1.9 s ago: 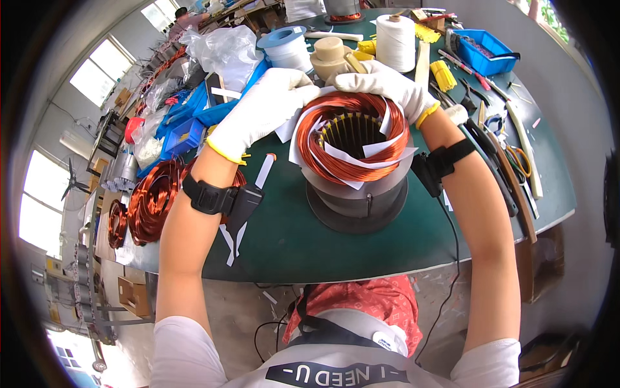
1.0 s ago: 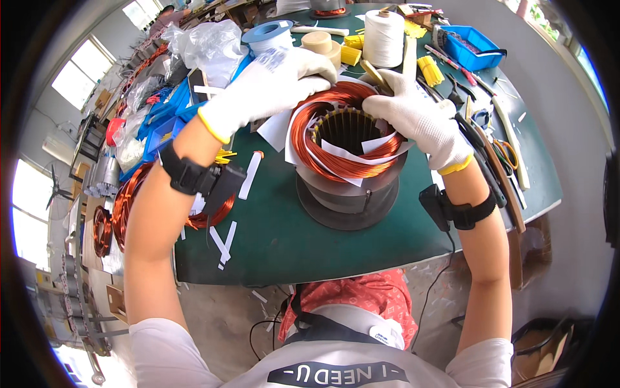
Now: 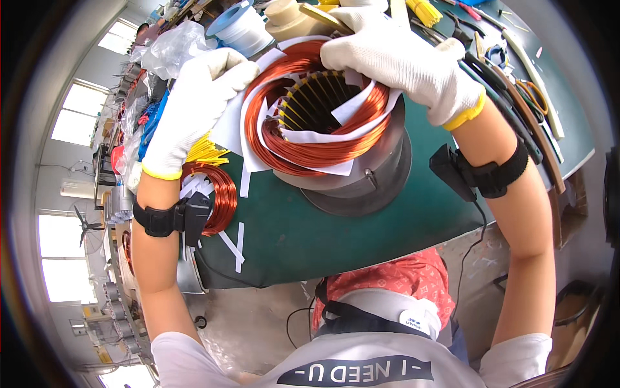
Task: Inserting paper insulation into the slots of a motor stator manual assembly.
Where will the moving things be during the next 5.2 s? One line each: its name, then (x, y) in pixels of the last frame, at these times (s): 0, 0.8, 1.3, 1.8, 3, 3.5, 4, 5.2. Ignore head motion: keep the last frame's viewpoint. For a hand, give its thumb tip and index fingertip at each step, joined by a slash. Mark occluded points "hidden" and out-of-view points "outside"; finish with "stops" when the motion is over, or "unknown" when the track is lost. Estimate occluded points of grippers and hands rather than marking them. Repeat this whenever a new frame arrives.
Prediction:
flat bamboo stick tool: (325, 18) (327, 15) (316, 16) (295, 18) (281, 24) (272, 27) (279, 23) (285, 21)
white insulation paper sheet: (229, 126) (232, 130) (227, 139) (219, 141) (223, 143) (220, 139) (219, 130) (223, 118)
left hand: (254, 68)/(248, 74) (263, 57)/(260, 56) (253, 70)/(250, 75) (248, 58)/(251, 56) (226, 93)/(223, 91) (237, 79)/(238, 81) (242, 77)/(238, 82) (243, 66)/(239, 64)
right hand: (328, 57)/(321, 43) (317, 50)/(321, 54) (312, 52)/(314, 50) (332, 53)/(324, 50) (280, 56)/(292, 56) (267, 58)/(276, 66) (270, 48)/(273, 49) (276, 60)/(266, 44)

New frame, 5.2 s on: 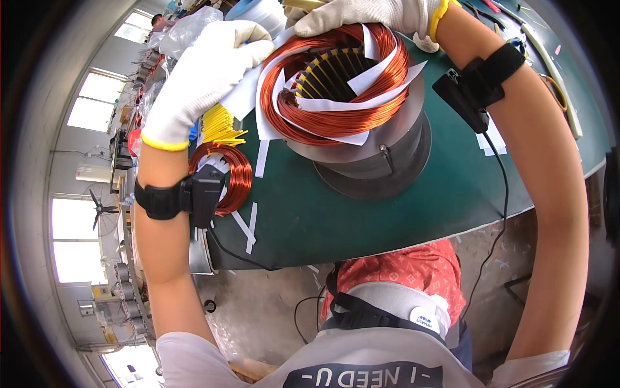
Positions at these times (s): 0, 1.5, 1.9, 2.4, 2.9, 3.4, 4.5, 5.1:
flat bamboo stick tool: (304, 5) (308, 5) outside (318, 2) outside (295, 7) outside outside
white insulation paper sheet: (243, 95) (275, 58) (252, 98) (256, 112) (250, 123) (236, 110) (245, 106) (249, 104)
left hand: (264, 46)/(260, 45) (258, 76)/(259, 77) (277, 52)/(275, 56) (266, 70)/(263, 75) (265, 60)/(267, 61) (271, 49)/(266, 50) (280, 38)/(290, 34) (282, 34)/(292, 31)
right hand: (295, 40)/(286, 27) (298, 36)/(295, 36) (295, 11)/(282, 18) (305, 25)/(314, 21) (308, 27)/(309, 25) (288, 28)/(291, 37) (316, 28)/(317, 31) (319, 38)/(321, 30)

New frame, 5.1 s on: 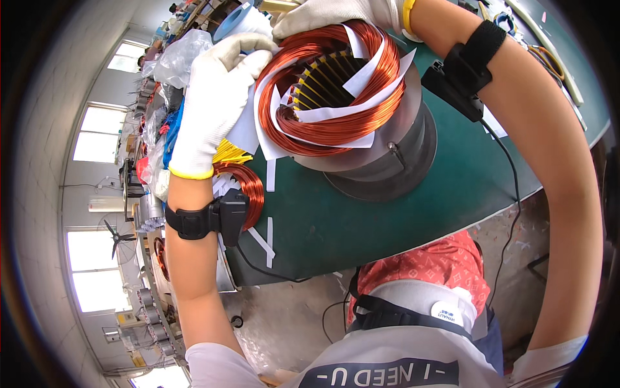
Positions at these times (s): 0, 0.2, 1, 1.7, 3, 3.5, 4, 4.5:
flat bamboo stick tool: (281, 6) (282, 10) (295, 5) outside (323, 7) (316, 2) (274, 57) hidden
white insulation paper sheet: (245, 126) (245, 125) (253, 123) (250, 110) (250, 96) (248, 106) (269, 102) hidden
left hand: (265, 52)/(274, 47) (266, 57)/(264, 57) (258, 66)/(258, 73) (258, 68)/(260, 81) (262, 61)/(252, 84) (240, 87)/(258, 79) (276, 49)/(303, 30) (288, 32)/(321, 31)
right hand: (301, 50)/(303, 41) (282, 38)/(299, 39) (305, 24)/(319, 37) (319, 28)/(333, 45) (315, 32)/(315, 37) (313, 34)/(311, 40) (314, 60)/(329, 29) (303, 46)/(316, 34)

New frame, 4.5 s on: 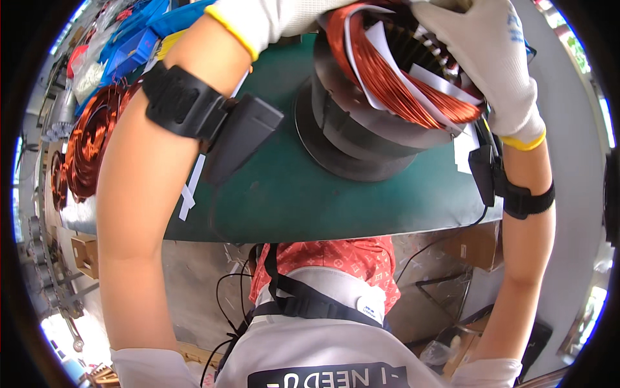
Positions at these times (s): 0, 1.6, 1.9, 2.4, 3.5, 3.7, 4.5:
flat bamboo stick tool: hidden outside (437, 1) (489, 84) (431, 141) stops
left hand: outside/(424, 7) outside outside/(418, 6) (337, 155)/(400, 125) outside (396, 5)/(396, 3) outside/(398, 2)
right hand: (429, 8)/(438, 10) outside (417, 12)/(418, 2) (491, 83)/(490, 76) (472, 13)/(464, 4) (408, 12)/(411, 10) (399, 1)/outside

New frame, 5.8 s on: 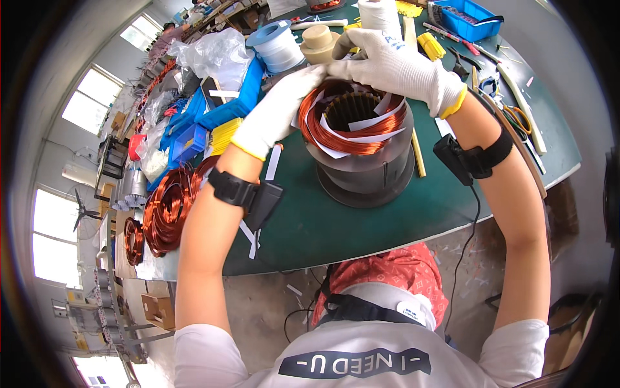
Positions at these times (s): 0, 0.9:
right hand: (344, 70)/(341, 64) (340, 85)/(341, 72)

